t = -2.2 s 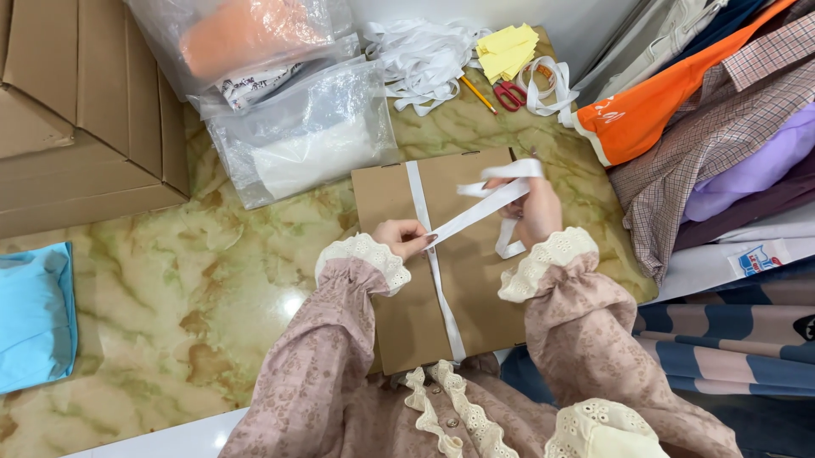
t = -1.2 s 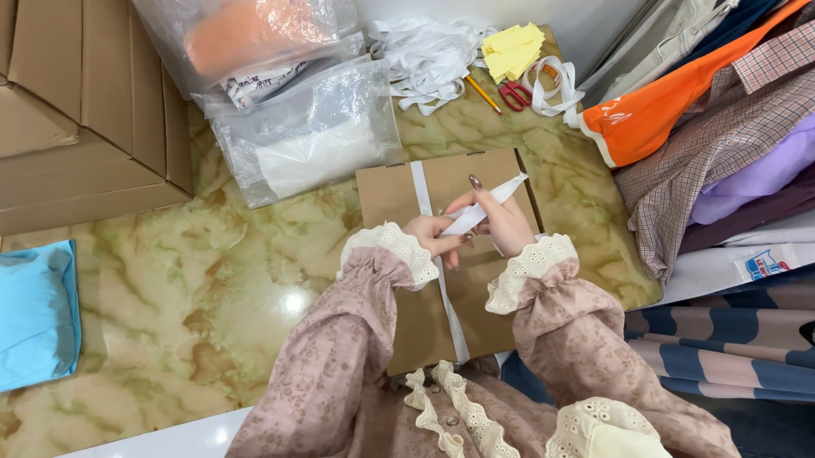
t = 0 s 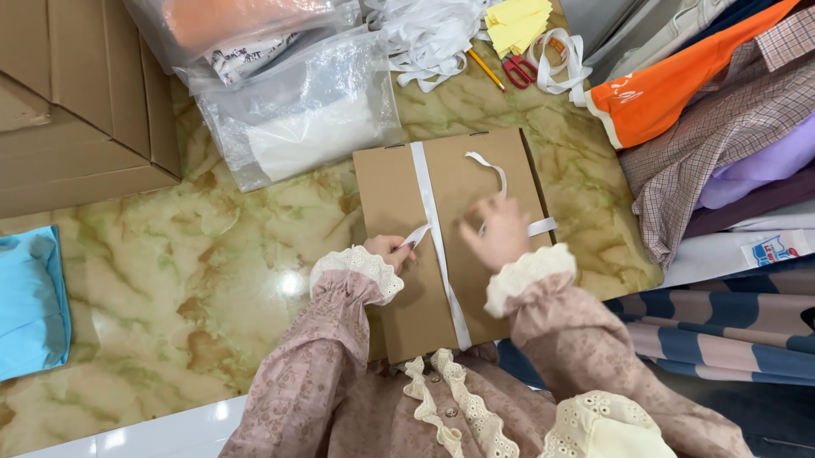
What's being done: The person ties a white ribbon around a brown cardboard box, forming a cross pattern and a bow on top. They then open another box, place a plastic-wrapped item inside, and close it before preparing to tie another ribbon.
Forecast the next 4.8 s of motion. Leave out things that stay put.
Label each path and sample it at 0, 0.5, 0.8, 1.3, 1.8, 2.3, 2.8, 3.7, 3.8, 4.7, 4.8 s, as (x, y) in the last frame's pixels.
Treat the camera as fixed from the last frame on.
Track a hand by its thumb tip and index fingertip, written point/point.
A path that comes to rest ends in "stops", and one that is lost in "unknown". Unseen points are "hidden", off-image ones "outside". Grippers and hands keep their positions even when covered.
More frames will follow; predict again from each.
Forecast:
white ribbon: (436, 235) (440, 244) (445, 248) (447, 254) (457, 257) (460, 260) (481, 252) (446, 255) (443, 253) (455, 248) (452, 247)
left hand: (413, 248)/(415, 261) (413, 252)/(413, 267) (421, 258)/(418, 272) (435, 262)/(435, 274) (449, 267)/(455, 269) (457, 264)/(456, 271) (486, 246)/(483, 234) (492, 262)/(491, 263) (499, 262)/(498, 263) (526, 259)/(524, 252) (522, 259)/(520, 249)
right hand: (464, 226)/(473, 216) (443, 257)/(446, 256) (451, 253)/(451, 254) (455, 252)/(451, 252) (475, 247)/(468, 238) (472, 258)/(469, 259) (531, 230)/(529, 231) (492, 212)/(502, 213) (490, 212)/(496, 212) (472, 189)/(476, 194) (473, 190)/(479, 193)

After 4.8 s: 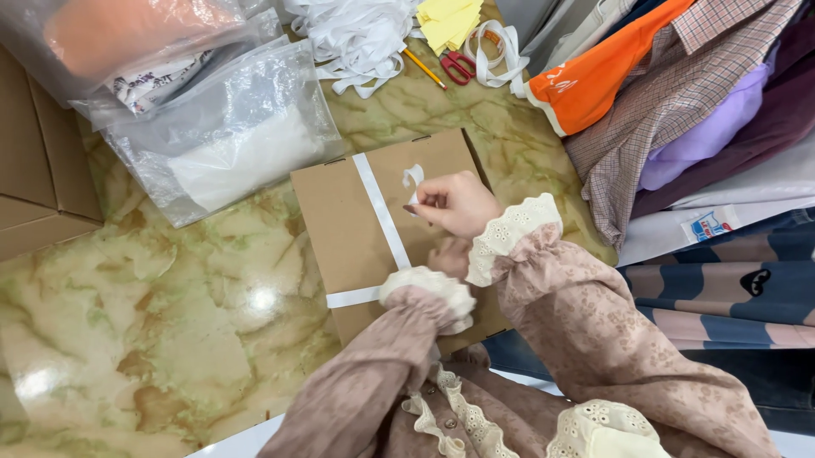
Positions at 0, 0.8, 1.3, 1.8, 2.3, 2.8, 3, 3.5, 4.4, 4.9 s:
white ribbon: (405, 265) (391, 254) (393, 252) (392, 249) (409, 274) (408, 272) (408, 271) (412, 268) (399, 255) (399, 256)
left hand: (479, 264)/(476, 255) (362, 231)/(367, 243) (350, 239)/(351, 247) (354, 234)/(354, 242) (402, 259)/(399, 264) (413, 271)/(401, 284) (416, 284)/(405, 287) (415, 272)/(411, 274) (384, 260)/(387, 252) (384, 268)/(382, 265)
right hand: (415, 209)/(421, 211) (389, 262)/(395, 264) (392, 248)/(389, 236) (390, 233)/(388, 235) (445, 232)/(441, 229) (456, 218)/(456, 214) (451, 225)/(449, 221) (448, 232)/(446, 228) (395, 239)/(394, 245) (388, 241)/(389, 247)

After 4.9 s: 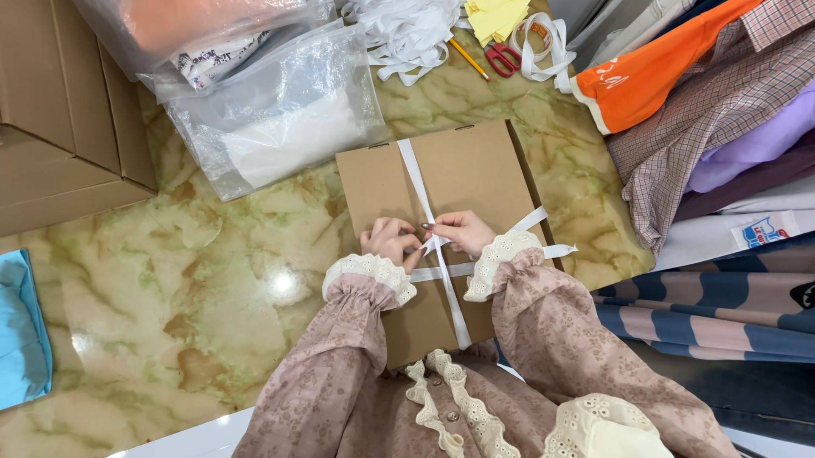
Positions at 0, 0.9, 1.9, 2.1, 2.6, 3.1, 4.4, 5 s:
left hand: (420, 254)/(418, 251) (385, 241)/(381, 250) (385, 236)/(378, 255) (389, 230)/(383, 250) (387, 228)/(382, 249) (404, 216)/(399, 235) (427, 232)/(416, 256) (424, 232)/(413, 256)
right hand: (426, 227)/(427, 233) (554, 240)/(564, 250) (582, 214)/(584, 196) (603, 193)/(608, 167) (618, 170)/(631, 141) (600, 154)/(608, 119) (416, 184)/(406, 171) (419, 201)/(410, 189)

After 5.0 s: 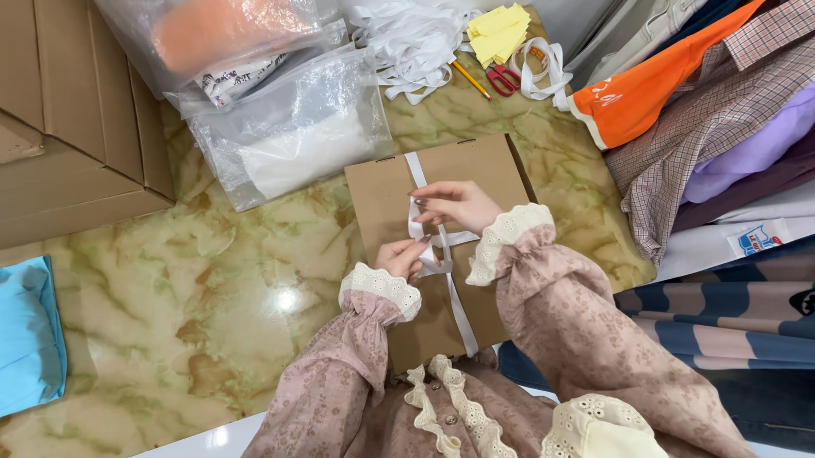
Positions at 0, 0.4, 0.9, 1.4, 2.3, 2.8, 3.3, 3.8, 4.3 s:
white ribbon: (441, 252) (435, 253) (431, 250) (432, 256) (451, 238) (457, 243) stops
left hand: (428, 237)/(418, 259) (417, 234)/(413, 261) (415, 245)/(415, 266) (423, 247)/(420, 267) (383, 249)/(382, 267) (386, 293)/(380, 307) (384, 300)/(377, 311) (384, 300)/(377, 311) (389, 254)/(384, 270)
right hand: (423, 206)/(414, 196) (448, 256)/(435, 250) (438, 259)/(427, 229) (432, 256)/(434, 257) (513, 199)/(518, 211) (518, 179)/(528, 186) (526, 177)/(536, 184) (531, 177)/(542, 184) (518, 164)/(531, 167)

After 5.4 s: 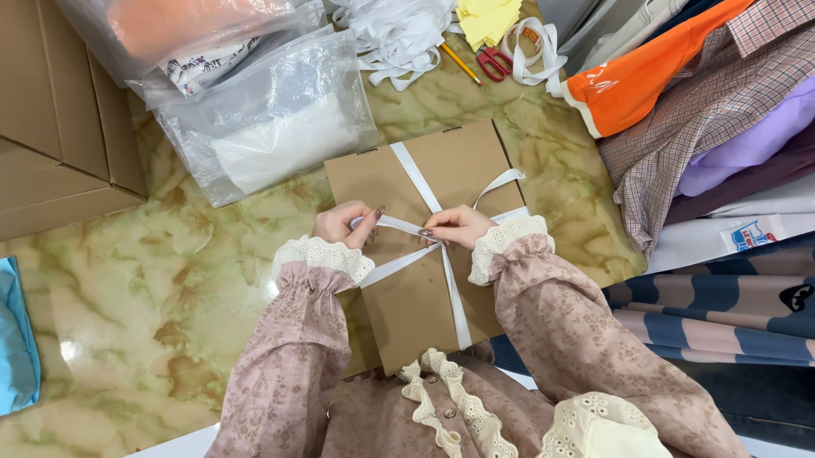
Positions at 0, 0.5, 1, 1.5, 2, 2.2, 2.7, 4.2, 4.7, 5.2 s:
white ribbon: (439, 238) (438, 237) (441, 236) (441, 233) (449, 234) (452, 233) (450, 226) stops
left hand: (379, 212)/(374, 232) (406, 243)/(413, 196) (429, 237)/(439, 229) (444, 231)/(441, 245) (450, 224)/(439, 247) (451, 226)/(448, 249) (451, 222)/(461, 239) (442, 220)/(454, 231) stops
right hand: (427, 233)/(423, 237) (428, 232)/(428, 232) (438, 230)/(436, 229) (444, 228)/(438, 224) (477, 229)/(477, 219) (472, 226)/(476, 219) (453, 210)/(453, 212) (452, 223)/(455, 232) stops

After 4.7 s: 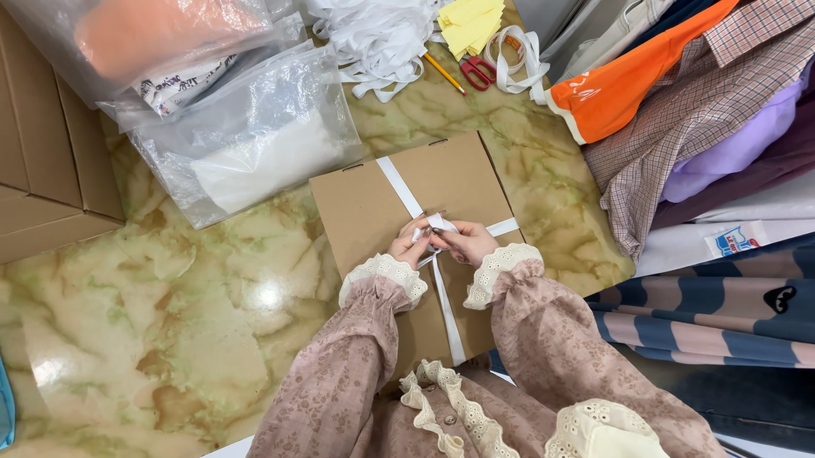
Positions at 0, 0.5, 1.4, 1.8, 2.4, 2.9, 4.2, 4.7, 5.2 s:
left hand: (431, 231)/(447, 241) (431, 232)/(444, 242) (425, 233)/(432, 257) (424, 235)/(419, 261) (424, 237)/(429, 260) (434, 237)/(449, 248) (434, 242)/(430, 243) (435, 250)/(430, 247) (439, 259)/(430, 251)
right hand: (439, 231)/(446, 242) (439, 233)/(442, 241) (448, 232)/(444, 240) (453, 236)/(451, 245) (454, 233)/(451, 246) (447, 237)/(442, 247) (443, 252)/(445, 236) (443, 251)/(440, 242) (443, 243)/(439, 243)

